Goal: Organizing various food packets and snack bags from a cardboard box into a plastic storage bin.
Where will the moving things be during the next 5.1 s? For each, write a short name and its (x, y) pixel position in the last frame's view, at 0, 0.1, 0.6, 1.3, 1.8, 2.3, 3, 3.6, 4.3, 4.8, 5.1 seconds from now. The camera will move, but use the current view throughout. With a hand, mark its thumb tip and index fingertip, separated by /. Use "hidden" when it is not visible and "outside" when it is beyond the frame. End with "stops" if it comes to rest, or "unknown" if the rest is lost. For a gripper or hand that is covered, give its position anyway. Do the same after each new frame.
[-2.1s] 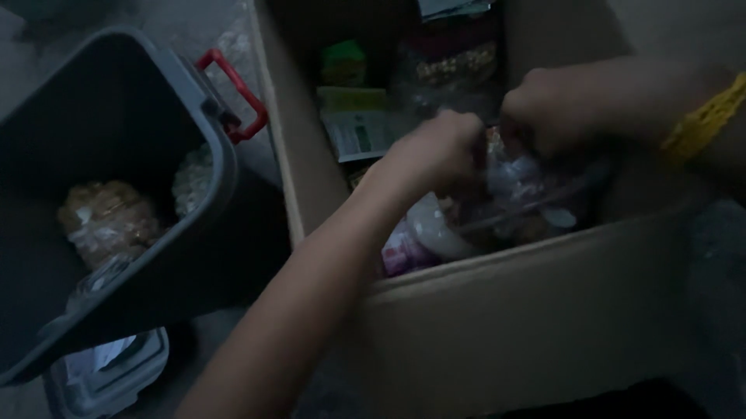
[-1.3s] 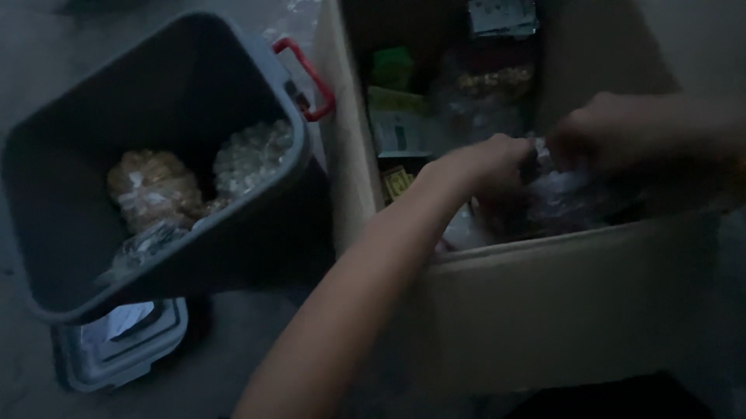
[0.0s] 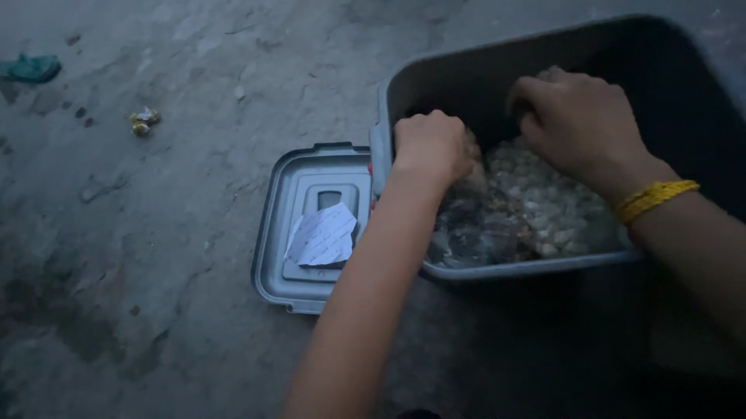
clear bag of tan snacks: (469, 169) (473, 175) (518, 151) (496, 171) (493, 168) (499, 183) (509, 179) (517, 141) (508, 121) (560, 129) outside
left hand: (459, 156)/(451, 142) (471, 164)/(455, 147) (492, 110)/(496, 97) (495, 105)/(499, 100) (503, 98)/(497, 96) (492, 139)/(491, 137) (512, 139)/(522, 137) (510, 80)/(492, 82) (519, 137)/(493, 76) (551, 163)/(522, 75) outside
right hand: (527, 116)/(524, 106) (526, 112)/(526, 103) (535, 97)/(529, 86) (534, 103)/(528, 97) (535, 116)/(526, 105) (528, 121)/(526, 119) (536, 113)/(541, 108) (542, 82)/(532, 95) (536, 65)/(537, 64) (593, 95)/(584, 56) outside

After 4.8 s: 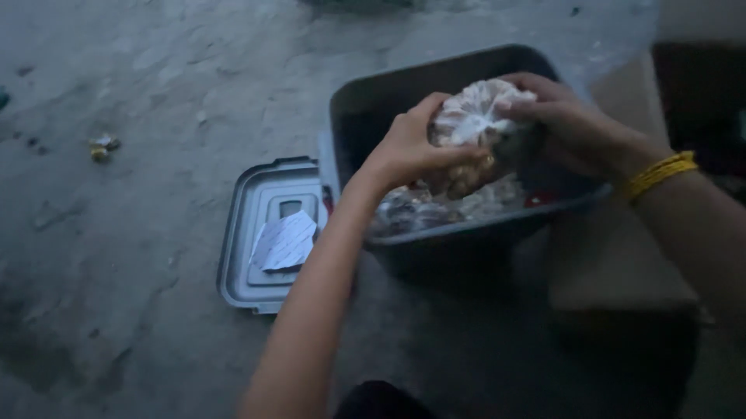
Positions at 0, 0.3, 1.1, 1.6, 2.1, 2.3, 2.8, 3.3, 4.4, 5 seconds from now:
clear bag of tan snacks: (480, 134) (728, 87) outside outside outside outside outside (735, 205) (706, 250) (727, 242)
left hand: (480, 162)/(456, 99) (696, 123)/(638, 26) (727, 150)/(720, 128) (722, 162)/(714, 128) (685, 170)/(692, 144) (713, 173)/(702, 132) (710, 207)/(682, 169) (695, 227)/(685, 166) (621, 222)/(621, 219) (704, 140)/(702, 131)
right hand: (500, 110)/(496, 84) outside outside outside outside outside (738, 212)/(712, 184) (701, 245)/(725, 192) outside (745, 246)/(738, 218)

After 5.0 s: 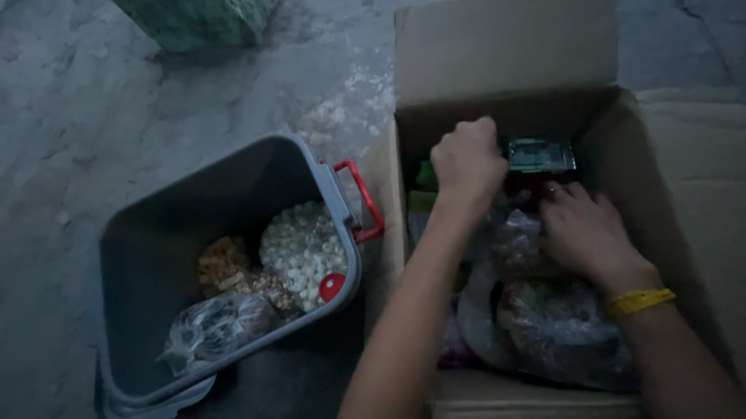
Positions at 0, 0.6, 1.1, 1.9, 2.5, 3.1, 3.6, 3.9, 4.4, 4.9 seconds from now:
silver-green foil packet: (541, 155) (534, 161) (541, 155) (547, 149) (547, 153) (542, 154) (546, 152) (545, 157) (552, 153) (558, 154)
left hand: (488, 151)/(486, 141) (506, 164)/(507, 146) (507, 173)/(518, 154) (517, 169)/(510, 157) (515, 166)/(506, 153) (519, 160)/(522, 153) (520, 159)/(526, 148) (519, 163)/(519, 143) (523, 164)/(522, 141) (373, 231)/(377, 209)
right hand: (549, 235)/(545, 207) (588, 178)/(613, 135) (540, 224)/(538, 164) (546, 224)/(530, 182) (551, 222)/(536, 179) (554, 209)/(545, 177) (546, 217)/(554, 184) (551, 218)/(557, 189) (557, 208)/(558, 181) (568, 178)/(569, 167)

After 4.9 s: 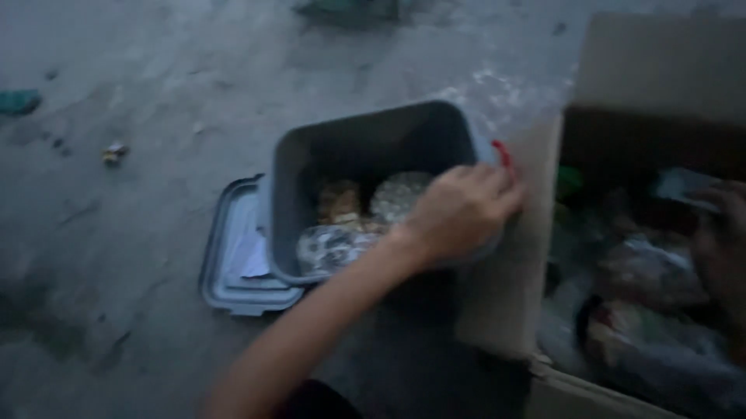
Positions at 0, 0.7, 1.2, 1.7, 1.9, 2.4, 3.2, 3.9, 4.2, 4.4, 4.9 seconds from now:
small clear bag of dark spices: (330, 249) (371, 240) (361, 199) (368, 161) (389, 175) (390, 182) (387, 169) (388, 179) (391, 184) (387, 183) (379, 179)
left hand: (501, 206)/(512, 187) (381, 213)/(371, 203) (376, 172)/(368, 167) (379, 142)/(372, 129) (409, 172)/(404, 135) (415, 152)/(418, 154) (401, 129)/(414, 141) (426, 162)/(428, 157) (424, 157)/(421, 157) (418, 153)/(417, 160) (410, 157)/(415, 144)
right hand: (693, 215)/(700, 204) (427, 199)/(424, 179) (426, 167)/(429, 161) (432, 154)/(429, 143) (438, 152)/(437, 146) (444, 172)/(433, 148) (433, 153)/(444, 156) (429, 150)/(413, 136) (427, 155)/(425, 150) (425, 154)/(427, 154) (421, 158)/(425, 142)

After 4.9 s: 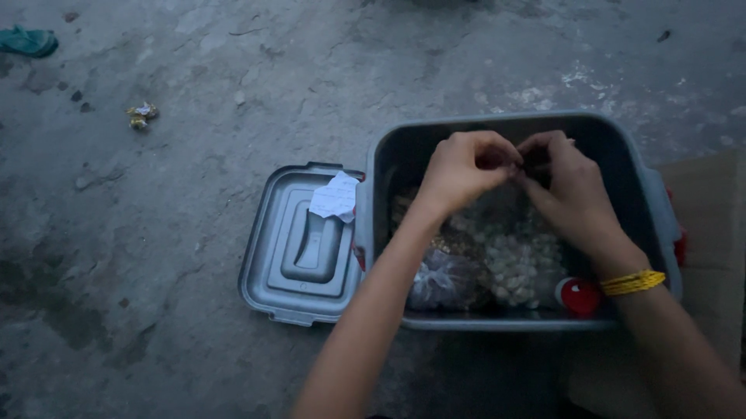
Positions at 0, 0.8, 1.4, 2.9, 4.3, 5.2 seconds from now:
small clear bag of dark spices: (501, 207) (518, 205) (529, 205) (519, 200) (501, 204) (505, 202)
left hand: (507, 170)/(515, 154) (517, 158)/(525, 145) (531, 180)/(526, 176) (523, 167)/(521, 152) (527, 157)/(523, 155) (527, 164)/(527, 154)
right hand: (520, 173)/(527, 153) (536, 157)/(525, 138) (555, 155)/(556, 155) (536, 153)/(530, 157) (537, 160)/(535, 122) (558, 145)/(561, 123)

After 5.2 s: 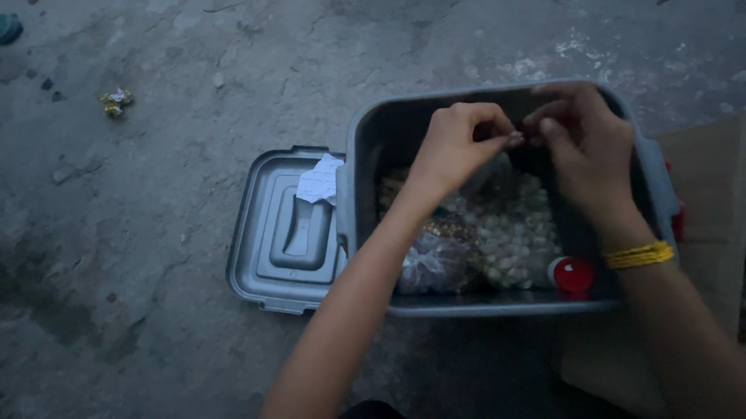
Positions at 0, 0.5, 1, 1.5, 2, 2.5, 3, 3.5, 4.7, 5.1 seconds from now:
small clear bag of dark spices: (492, 180) (491, 183) (494, 177) (475, 183) (495, 182) (516, 182) (524, 174) (513, 167) (598, 182) outside
left hand: (514, 139)/(514, 129) (515, 129)/(509, 130) (498, 146)/(489, 139) (496, 146)/(490, 146) (504, 147)/(495, 143) (525, 138)/(523, 126) (515, 122)/(523, 106) (517, 110)/(507, 107) (583, 162)/(602, 120) outside
right hand: (545, 117)/(548, 93) (522, 131)/(519, 127) (518, 130)/(509, 108) (505, 146)/(507, 143) (508, 153)/(519, 120) (525, 138)/(540, 113) (537, 119)/(554, 103) (534, 122)/(563, 95) (661, 122)/(652, 120) outside

